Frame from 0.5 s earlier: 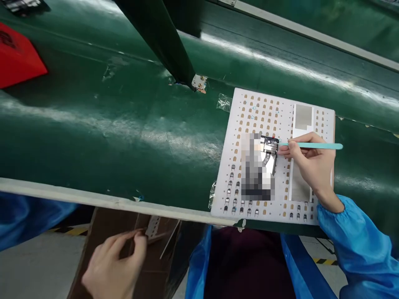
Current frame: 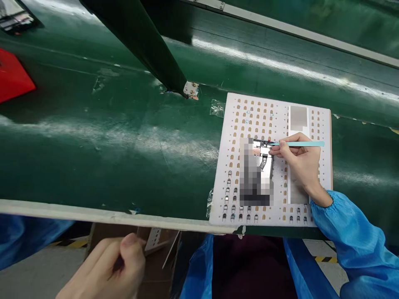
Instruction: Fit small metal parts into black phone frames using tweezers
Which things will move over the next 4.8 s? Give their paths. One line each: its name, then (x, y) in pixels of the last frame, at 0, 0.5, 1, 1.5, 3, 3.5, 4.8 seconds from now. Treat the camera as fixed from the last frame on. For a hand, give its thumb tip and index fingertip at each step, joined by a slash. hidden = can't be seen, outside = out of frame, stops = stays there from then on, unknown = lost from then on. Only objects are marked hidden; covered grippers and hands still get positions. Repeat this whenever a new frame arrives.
light blue tweezers: (298, 144) (297, 144) (341, 146) (335, 159) (297, 143) (299, 142) (302, 148)
left hand: (141, 238)/(144, 248) (256, 157)/(265, 145) (258, 155)/(269, 145) (288, 180)/(300, 166) (256, 148)/(267, 142) stops
right hand: (278, 141)/(282, 145) (278, 142)/(280, 146) (323, 143)/(321, 146) (316, 156)/(316, 160) (278, 143)/(280, 145) (280, 141)/(282, 145) (288, 146)/(286, 147)

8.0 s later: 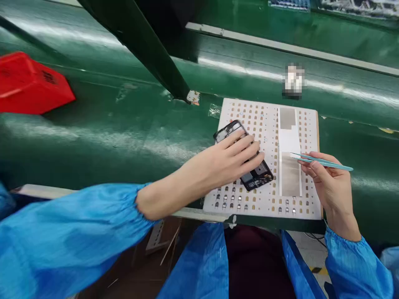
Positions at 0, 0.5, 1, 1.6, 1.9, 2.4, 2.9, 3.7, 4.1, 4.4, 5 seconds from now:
light blue tweezers: (322, 163) (321, 204) (320, 204) (320, 205) (323, 210) (310, 213) (305, 213) (286, 140) (286, 141) (285, 141) (322, 149)
black phone frame: (244, 155) (256, 163) stops
small metal part: hidden (289, 204) (289, 204) (289, 204) (289, 204) (275, 212) (262, 199) (263, 143) (261, 141) (261, 139) hidden
left hand: (235, 165)/(266, 160) (256, 197)/(278, 197) (270, 216)/(283, 213) (270, 216)/(284, 212) (273, 212)/(286, 208) (271, 207)/(278, 212) (249, 206)/(252, 211) (134, 213)/(143, 199) (233, 153)/(246, 145) (247, 149)/(258, 141) (255, 149)/(261, 143)
right hand: (309, 162)/(309, 156) (307, 205)/(307, 203) (304, 205)/(304, 203) (304, 205)/(304, 204) (307, 207)/(307, 208) (295, 212)/(297, 211) (285, 205)/(291, 206) (270, 135)/(274, 139) (271, 136)/(275, 140) (270, 136)/(274, 140) (310, 146)/(310, 146)

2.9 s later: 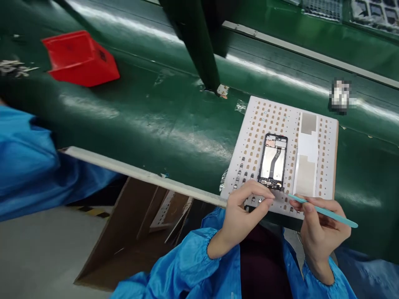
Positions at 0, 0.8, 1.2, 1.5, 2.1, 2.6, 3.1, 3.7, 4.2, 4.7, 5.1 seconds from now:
light blue tweezers: (322, 211) (306, 142) (307, 144) (305, 144) (341, 156) (333, 163) (335, 162) (308, 136) (306, 136) (306, 138) (305, 140)
small metal part: (279, 194) (282, 142) (280, 141) (282, 139) hidden hidden hidden hidden hidden hidden hidden
left hand: (268, 197)/(271, 201) (160, 187)/(170, 175) (255, 147)/(269, 142) (266, 146)/(278, 141) (275, 147)/(280, 142) (291, 175)/(301, 166) (292, 175)/(302, 167) (270, 139)/(277, 136) stops
right hand: (303, 201)/(308, 203) (292, 136)/(294, 141) (293, 137)/(294, 141) (292, 137)/(294, 141) (329, 152)/(329, 152) (320, 160)/(321, 160) (322, 159)/(323, 159) (294, 132)/(296, 137) (292, 132)/(294, 137) (292, 134)/(294, 138) (291, 138)/(293, 139)

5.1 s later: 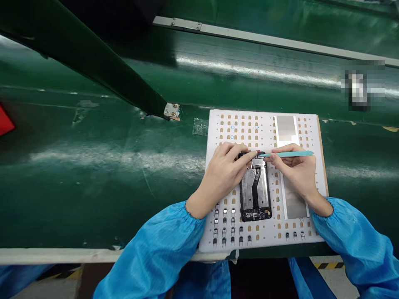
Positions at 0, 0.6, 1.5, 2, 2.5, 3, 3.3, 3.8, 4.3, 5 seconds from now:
light blue tweezers: (287, 154) (284, 160) (282, 165) (281, 166) (345, 160) (339, 152) (340, 153) (339, 150) (342, 149) (354, 152)
black phone frame: (256, 186) (256, 187) (255, 189) (255, 188) (256, 187) (256, 183) (254, 127) (239, 75) (248, 78) (248, 78)
left hand: (247, 161)/(256, 152) (248, 159)/(257, 152) (244, 156)/(259, 152) (245, 155)/(256, 153) (247, 165)/(254, 149) (260, 184)/(246, 155) (258, 129)/(244, 91) (243, 79)/(233, 60) (198, 169)/(201, 170) (180, 172)/(182, 167)
right hand: (270, 156)/(274, 154) (270, 160)/(270, 159) (273, 163)/(267, 165) (272, 164)/(266, 165) (333, 155)/(326, 152) (331, 152)/(322, 148) (333, 150)/(323, 147) (334, 145)/(324, 144) (336, 146)/(327, 144) (341, 147)/(336, 143)

